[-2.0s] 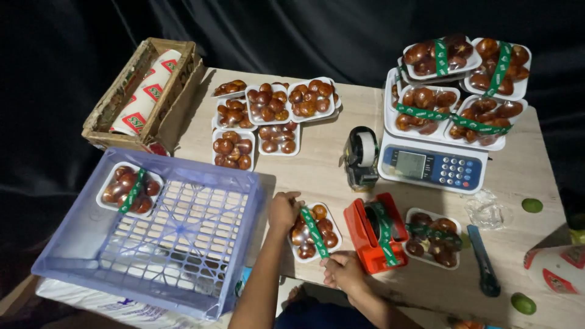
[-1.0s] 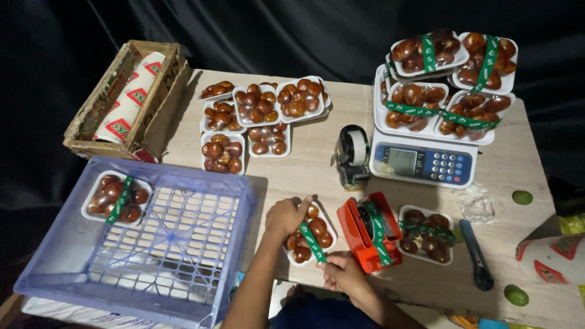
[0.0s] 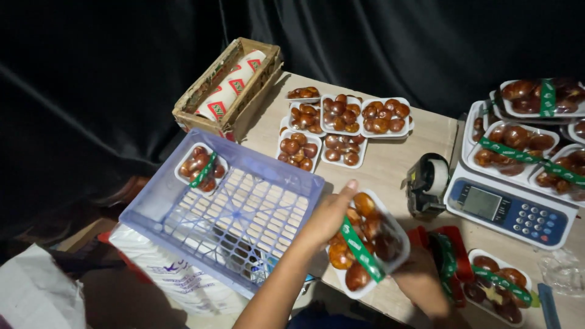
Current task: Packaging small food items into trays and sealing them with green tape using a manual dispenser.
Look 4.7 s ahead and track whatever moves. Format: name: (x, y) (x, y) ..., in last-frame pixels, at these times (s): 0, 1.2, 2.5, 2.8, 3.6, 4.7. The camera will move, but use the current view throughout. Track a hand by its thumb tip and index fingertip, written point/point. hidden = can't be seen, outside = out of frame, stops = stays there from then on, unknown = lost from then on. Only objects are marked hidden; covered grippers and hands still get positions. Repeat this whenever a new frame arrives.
white tray of brown fruit: (366, 243) (215, 173) (220, 182) stops
white tray of brown fruit: (341, 114) (341, 114) (343, 115) (378, 128) (366, 240) (376, 242)
left hand: (355, 182)/(361, 203) (195, 173)/(193, 183) (348, 104)/(329, 102) (367, 125)/(355, 111) (358, 230)/(350, 227) (447, 309)/(429, 291)
right hand: (383, 266)/(384, 261) (402, 261)/(392, 270) unknown

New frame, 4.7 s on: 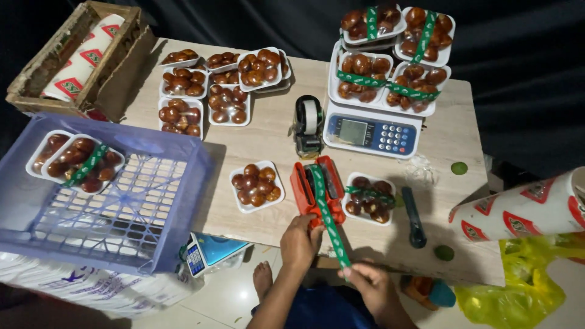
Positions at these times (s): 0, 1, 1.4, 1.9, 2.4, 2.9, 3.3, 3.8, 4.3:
white tray of brown fruit: (256, 186) (256, 186) (256, 186) (256, 186) (259, 187) (258, 187) (257, 189) (250, 183) (252, 205)
strip of green tape: (333, 233) (348, 272) (328, 280) (264, 198) (262, 190) (261, 192) (262, 200) (251, 189) (244, 212)
left hand: (323, 224)/(311, 215) (332, 223)/(341, 229) (318, 233)/(321, 237) (253, 167)/(251, 160) (248, 158)/(254, 160) (255, 149)/(252, 160) (266, 157)/(254, 173) (255, 144)/(238, 165) (260, 159)/(250, 177)
right hand: (346, 269)/(338, 275) (362, 319)/(357, 323) (345, 310)/(345, 319) (281, 237)/(275, 243) (276, 224)/(269, 228) (275, 222)/(269, 229) (274, 225)/(270, 231) (273, 214)/(268, 218) (269, 218)/(270, 218)

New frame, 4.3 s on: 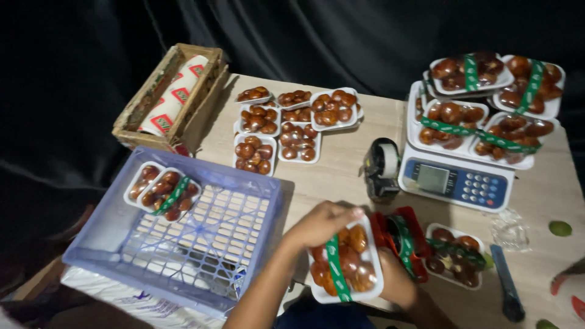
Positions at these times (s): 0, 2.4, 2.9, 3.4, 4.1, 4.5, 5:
white tray of brown fruit: (344, 258) (194, 197) stops
white tray of brown fruit: (334, 109) (343, 109) (332, 198) (327, 224) stops
strip of green tape: (336, 265) (196, 199) stops
strip of green tape: hidden hidden hidden hidden (413, 271) (419, 305) (428, 321)
left hand: (355, 211)/(342, 229) (342, 106)/(329, 100) (320, 192)/(317, 196) (328, 232)/(319, 221) (409, 274)/(402, 265) (405, 272)/(393, 285) (420, 274)/(425, 282)

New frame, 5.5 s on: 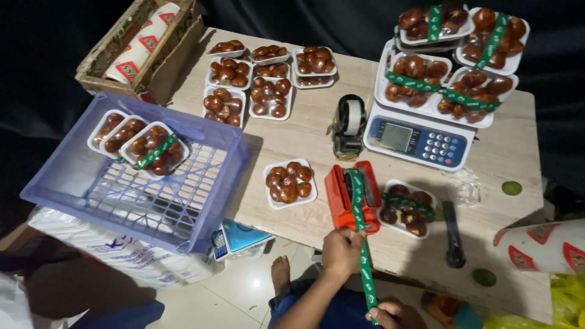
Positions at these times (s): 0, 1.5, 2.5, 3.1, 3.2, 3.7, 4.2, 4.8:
white tray of brown fruit: (290, 183) (292, 188) (292, 192) (293, 181) (293, 179) (315, 191) (341, 163) (329, 167)
strip of green tape: (367, 272) (297, 189) (298, 200) (296, 185) (297, 184) (323, 195) (367, 162) (358, 164)
left hand: (362, 231)/(354, 250) (281, 158)/(287, 162) (303, 162)/(287, 170) (300, 139)/(276, 156) (300, 135)/(282, 160) (334, 140)/(300, 158) (250, 142)/(266, 144) (248, 184)/(246, 181)
right hand: (373, 309)/(367, 316) (299, 216)/(295, 217) (302, 220)/(298, 222) (304, 208)/(302, 213) (306, 208)/(303, 211) (349, 166)/(323, 160) (373, 160)/(357, 135) (362, 185)/(365, 155)

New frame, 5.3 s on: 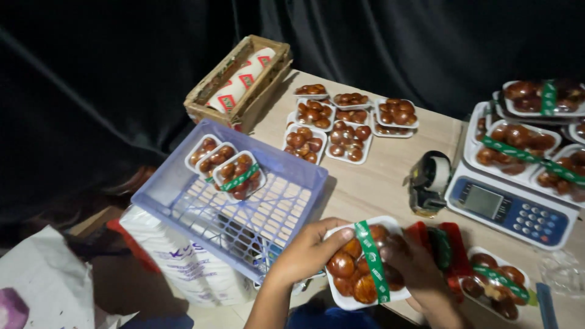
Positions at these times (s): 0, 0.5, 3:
white tray of brown fruit: (367, 263) (261, 193) (261, 185)
white tray of brown fruit: (397, 112) (397, 112) (400, 131)
strip of green tape: (373, 260) (261, 190) (264, 182)
left hand: (350, 230)/(357, 234) (227, 187)/(242, 185) (392, 145)/(391, 138)
right hand: (382, 250)/(381, 241) (384, 246)/(377, 225) (391, 283)/(390, 269)

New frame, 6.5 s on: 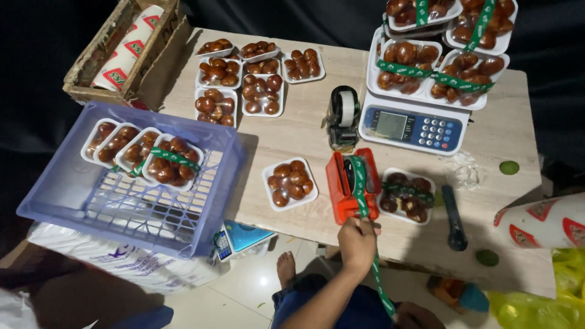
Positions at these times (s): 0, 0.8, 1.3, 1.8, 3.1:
white tray of brown fruit: (290, 183) (290, 183) (293, 184) (291, 185) (162, 150)
strip of green tape: (378, 279) (298, 194) (300, 196) (301, 204) (177, 157)
left hand: (363, 219)/(371, 230) (286, 153)/(287, 152) (288, 159)/(276, 156) (305, 158)/(291, 169) (144, 153)/(158, 152)
right hand: (396, 313)/(398, 318) (310, 226)/(309, 234) (310, 225)/(308, 231) (310, 226)/(306, 234) (303, 202)/(304, 201)

